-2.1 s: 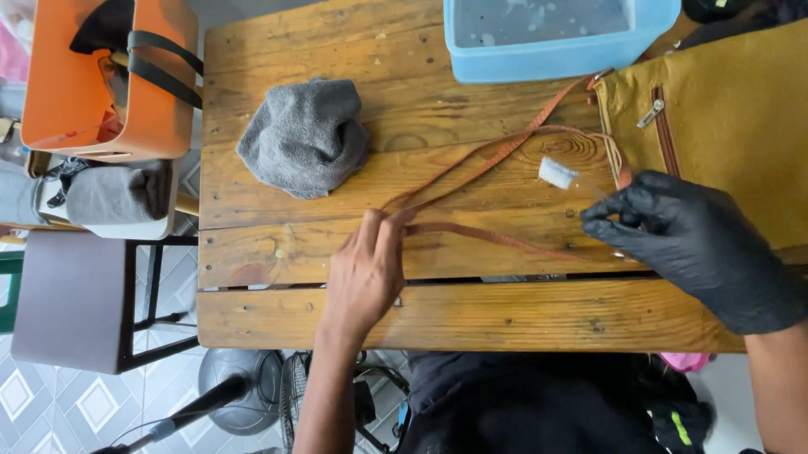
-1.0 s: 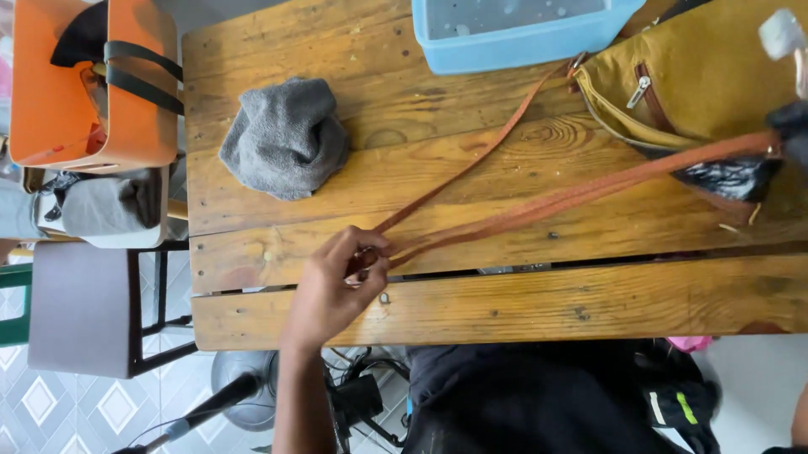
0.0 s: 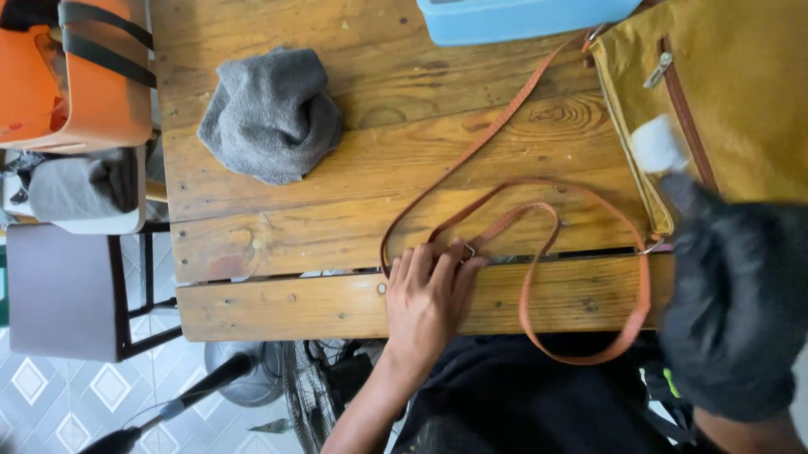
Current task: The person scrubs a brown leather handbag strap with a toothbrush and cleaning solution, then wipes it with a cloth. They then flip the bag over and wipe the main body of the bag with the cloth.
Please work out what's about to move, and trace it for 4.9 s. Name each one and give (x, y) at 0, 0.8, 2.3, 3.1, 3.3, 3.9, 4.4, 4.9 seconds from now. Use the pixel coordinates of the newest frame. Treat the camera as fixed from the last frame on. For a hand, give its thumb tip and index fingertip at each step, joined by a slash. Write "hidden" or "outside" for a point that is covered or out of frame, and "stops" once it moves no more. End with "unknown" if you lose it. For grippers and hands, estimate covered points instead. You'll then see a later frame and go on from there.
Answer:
mustard handbag with brown leather strap: (713, 113) (695, 124) (704, 125) (714, 124) (719, 121) (727, 119) (712, 118) (687, 113)
clear toothbrush with white bristles: (672, 170) (504, 265) (496, 265) (557, 236) (547, 247) (564, 230) (529, 242) (482, 253)
left hand: (482, 259)/(461, 253) (461, 261)/(452, 255) (463, 260)/(451, 250) (463, 258)/(448, 253) (462, 259)/(448, 257) (448, 262)/(437, 258) (442, 255)/(437, 240) (454, 242)/(446, 228)
right hand: (695, 229)/(678, 186) (534, 303)/(531, 277) (519, 302)/(514, 278) (557, 292)/(556, 269) (563, 285)/(559, 270) (579, 271)/(578, 258) (551, 283)/(549, 262) (498, 299)/(500, 267)

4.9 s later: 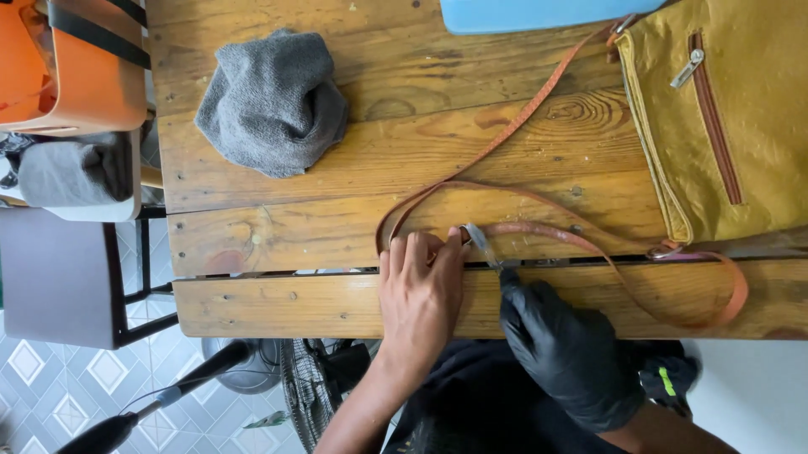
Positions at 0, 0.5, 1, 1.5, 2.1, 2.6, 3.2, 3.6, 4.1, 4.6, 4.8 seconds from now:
mustard handbag with brown leather strap: (722, 120) (730, 122) (746, 120) (751, 124) (748, 117) (739, 128) (737, 124) (771, 117) (778, 126) (773, 151) (770, 145)
clear toothbrush with white bristles: (491, 256) (521, 251) (586, 220) (564, 231) (525, 238) (513, 246) (547, 234) (597, 235) outside outside outside
left hand: (464, 246)/(455, 231) (459, 246)/(455, 234) (431, 251)/(430, 240) (468, 237)/(478, 221) (478, 221)/(482, 219) (464, 223)/(470, 232) (467, 222)/(469, 232) (453, 223)/(460, 222) (467, 214)/(468, 216) (439, 165)/(441, 169) (453, 147)/(433, 156)
right hand: (506, 304)/(509, 271) (546, 288)/(543, 269) (601, 261)/(605, 254) (580, 263)/(590, 233) (550, 282)/(548, 251) (533, 279)/(539, 264) (567, 268)/(569, 269) (624, 265)/(632, 236) outside unknown

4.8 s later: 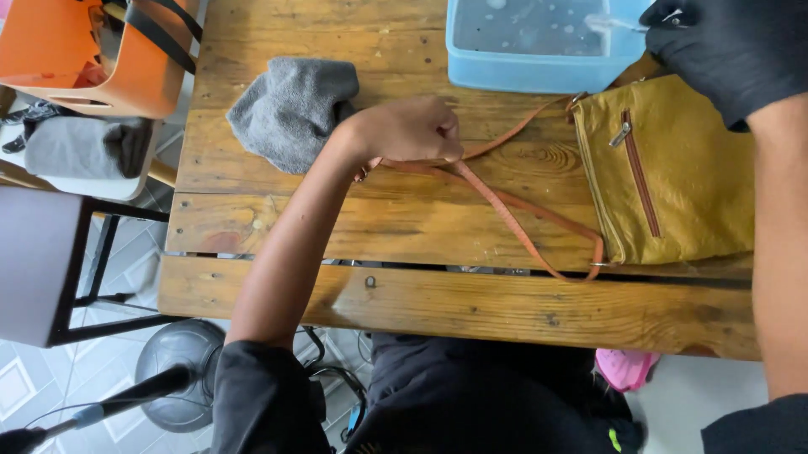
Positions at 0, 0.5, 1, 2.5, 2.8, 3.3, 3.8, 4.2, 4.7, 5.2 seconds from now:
mustard handbag with brown leather strap: (669, 174) (658, 191) (634, 187) (641, 194) (643, 190) (643, 186) (649, 194) stops
clear toothbrush with white bristles: (627, 25) (548, 188) (494, 183) (496, 178) (496, 176) (527, 202) (519, 196) (553, 204) (535, 202) (541, 192)
left hand: (451, 158)/(435, 161) (458, 168)/(436, 155) (459, 179)/(455, 181) (456, 168)/(451, 173) (455, 168)/(458, 177) (454, 169)/(455, 175) (447, 176)/(434, 171) (431, 163)/(424, 158) stops
right hand: (647, 53)/(646, 45) (582, 169)/(560, 171) (522, 172)/(507, 176) (522, 165)/(512, 166) (522, 169)/(510, 171) (542, 182)/(534, 196) (547, 181)/(538, 193) (572, 178)/(559, 193) (551, 186)/(545, 196) (567, 179)/(556, 192)

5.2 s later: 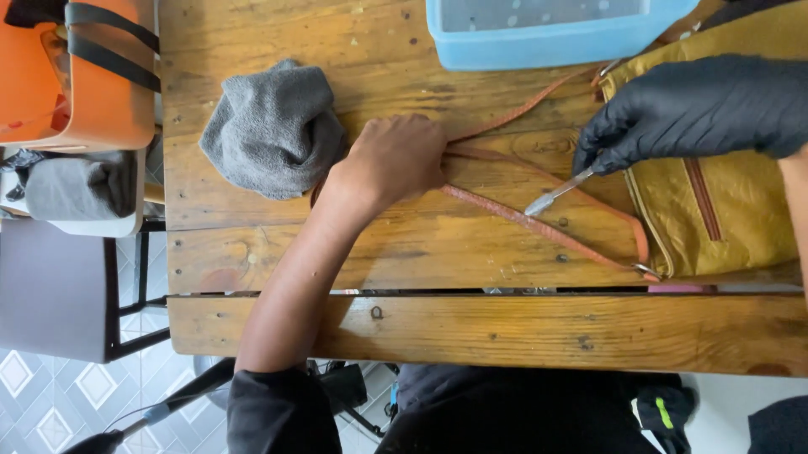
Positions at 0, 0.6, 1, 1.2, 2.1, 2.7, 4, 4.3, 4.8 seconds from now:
mustard handbag with brown leather strap: (713, 177) (727, 146) (722, 155) (725, 177) (723, 195) (732, 195) (726, 199) (722, 194) (708, 198)
clear toothbrush with white bristles: (564, 188) outside outside (604, 186) (592, 224) (603, 228) (560, 203) (540, 186) (522, 187)
left hand: (431, 161)/(420, 162) (446, 147)/(451, 142) (514, 195)/(505, 110) (506, 206)/(481, 111) (504, 210)/(478, 111) (504, 211)/(480, 107) (506, 213)/(478, 112) (493, 208)/(474, 108) (481, 200)/(471, 108)
right hand: (597, 172)/(584, 184) outside outside (634, 158)/(629, 164) (599, 198)/(597, 196) (610, 200)/(612, 198) (579, 184)/(575, 174) (567, 167)/(561, 163) (553, 176)/(549, 177)

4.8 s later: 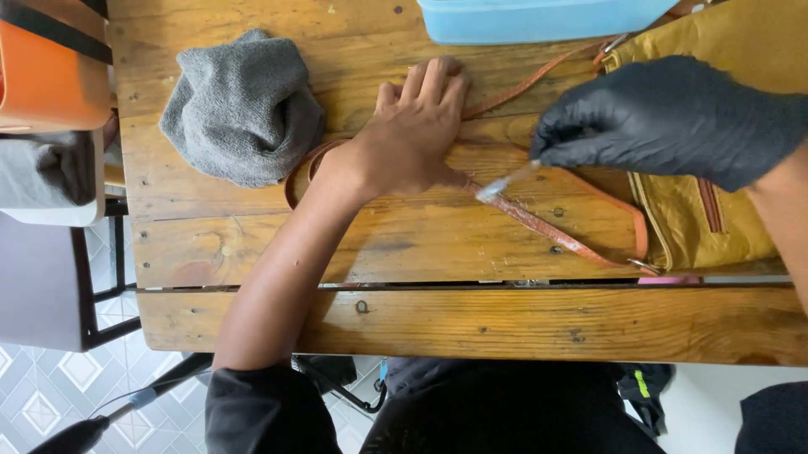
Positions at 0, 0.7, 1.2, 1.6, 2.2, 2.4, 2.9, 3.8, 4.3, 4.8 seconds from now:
mustard handbag with brown leather strap: (713, 189) (716, 185) (723, 193) (732, 192) (743, 135) (743, 147) (775, 154) (794, 136) outside (794, 141)
clear toothbrush with white bristles: (516, 175) (519, 172) (517, 178) (508, 157) outside (695, 88) (619, 286) (626, 265) (614, 238) (676, 223)
grey cloth: (242, 110) (242, 110) (242, 110) (242, 110) (242, 110) (242, 110) (242, 110) (242, 110) (242, 110) (244, 155)
left hand: (472, 189)/(462, 87) (472, 190)/(461, 89) (477, 192)/(460, 89) (479, 192)/(461, 92) (473, 185)/(462, 84) (490, 194)/(467, 85) (483, 190)/(469, 75) (485, 185)/(469, 76) (430, 127)/(416, 64) (245, 113)/(204, 134)
right hand: (550, 165)/(545, 164) (553, 163)/(546, 158) (554, 169)/(552, 171) (561, 156)/(540, 138) outside (724, 144)/(723, 101) (634, 338)/(639, 295) (637, 323)/(641, 277) (637, 279)/(639, 240) (666, 274)/(683, 241)

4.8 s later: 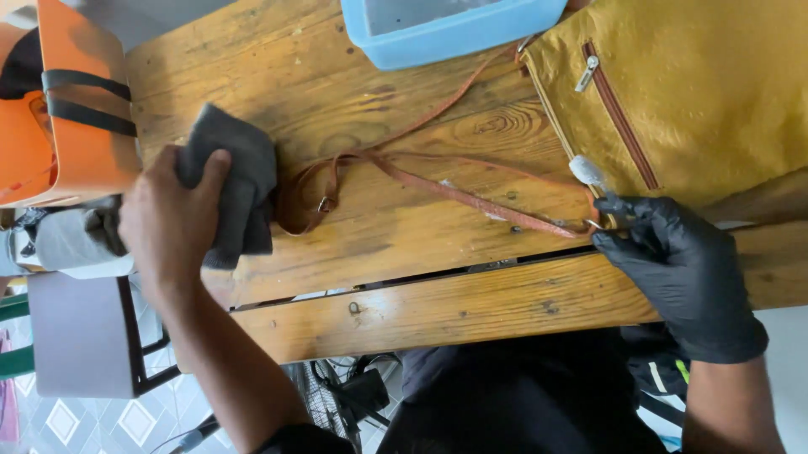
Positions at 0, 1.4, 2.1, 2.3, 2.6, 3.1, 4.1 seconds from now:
mustard handbag with brown leather strap: (675, 101) (677, 102) (640, 107) (642, 104) (637, 106) (653, 102) (646, 102)
clear toothbrush with white bristles: (600, 189) (565, 220) (570, 245) (644, 229) (641, 243) (622, 244) (626, 214)
grey cloth: (230, 187) (401, 221) (398, 230) (369, 222) (347, 213) (335, 105) (412, 219)
left hand: (220, 151)/(192, 173) (439, 257)/(431, 213) (443, 261)/(435, 248) (402, 258)/(389, 236) (361, 231)/(340, 217) (382, 142)/(341, 127) (496, 242)/(506, 218)
right hand: (602, 237)/(608, 203) (583, 244)/(579, 215) (569, 259)/(581, 257) (614, 244)/(638, 257) (597, 264)/(630, 277) (597, 282)/(626, 275) (594, 265)/(624, 274)

